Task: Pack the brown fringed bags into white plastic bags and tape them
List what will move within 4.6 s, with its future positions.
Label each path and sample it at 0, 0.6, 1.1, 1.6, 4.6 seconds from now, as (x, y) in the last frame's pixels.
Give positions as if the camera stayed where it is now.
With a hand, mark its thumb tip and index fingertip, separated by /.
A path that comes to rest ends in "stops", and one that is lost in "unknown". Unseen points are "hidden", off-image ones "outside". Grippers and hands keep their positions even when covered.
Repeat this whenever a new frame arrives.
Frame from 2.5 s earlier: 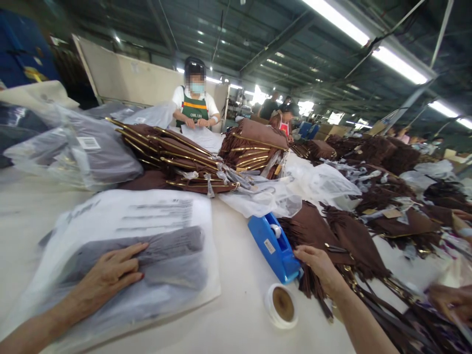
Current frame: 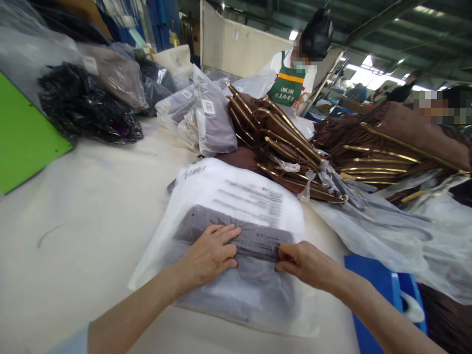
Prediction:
brown bag packed in translucent plastic: (236, 265) (233, 262) (231, 265) (230, 269) (214, 260)
left hand: (236, 263)/(229, 260) (234, 262)/(228, 261) (234, 262)/(225, 263) (234, 264)/(229, 262) (179, 243)/(170, 247)
right hand: (279, 264)/(285, 265) (263, 302)/(265, 275) outside (283, 295)/(284, 272) unknown

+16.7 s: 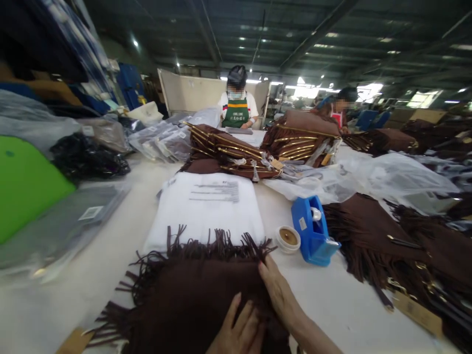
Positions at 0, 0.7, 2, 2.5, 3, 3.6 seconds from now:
brown fringed bag: (195, 300) (178, 305) (141, 301) (130, 310) (169, 286) (162, 292)
left hand: (254, 333)/(263, 322) (182, 336)/(191, 329) outside outside/(52, 353) outside outside
right hand: (252, 277)/(254, 256) (214, 292)/(207, 277) (101, 326)/(83, 328) (75, 327)/(69, 325) unknown

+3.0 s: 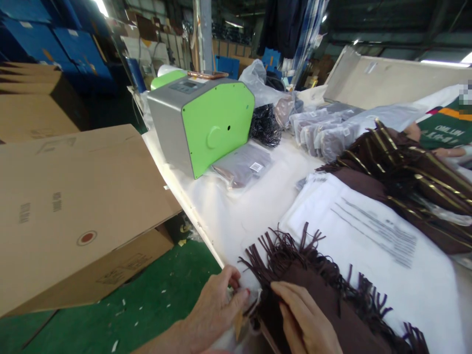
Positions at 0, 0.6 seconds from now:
left hand: (242, 292)/(242, 286) (249, 291)/(254, 295)

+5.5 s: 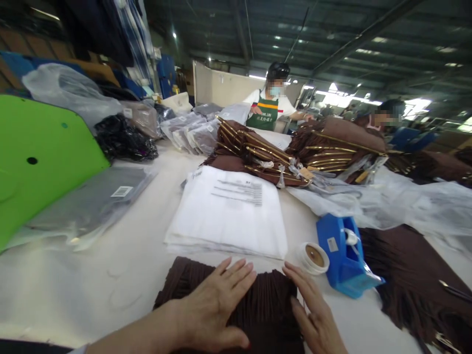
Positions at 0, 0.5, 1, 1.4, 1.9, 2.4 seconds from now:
brown fringed bag: (229, 305) (222, 308) (223, 274) stops
left hand: (248, 342)/(257, 275) (268, 349)/(268, 300) (225, 265)/(232, 254) (210, 228)/(207, 227) (225, 230)/(227, 227) (192, 215)/(196, 220)
right hand: (291, 293)/(282, 268) (285, 334)/(267, 312) unknown

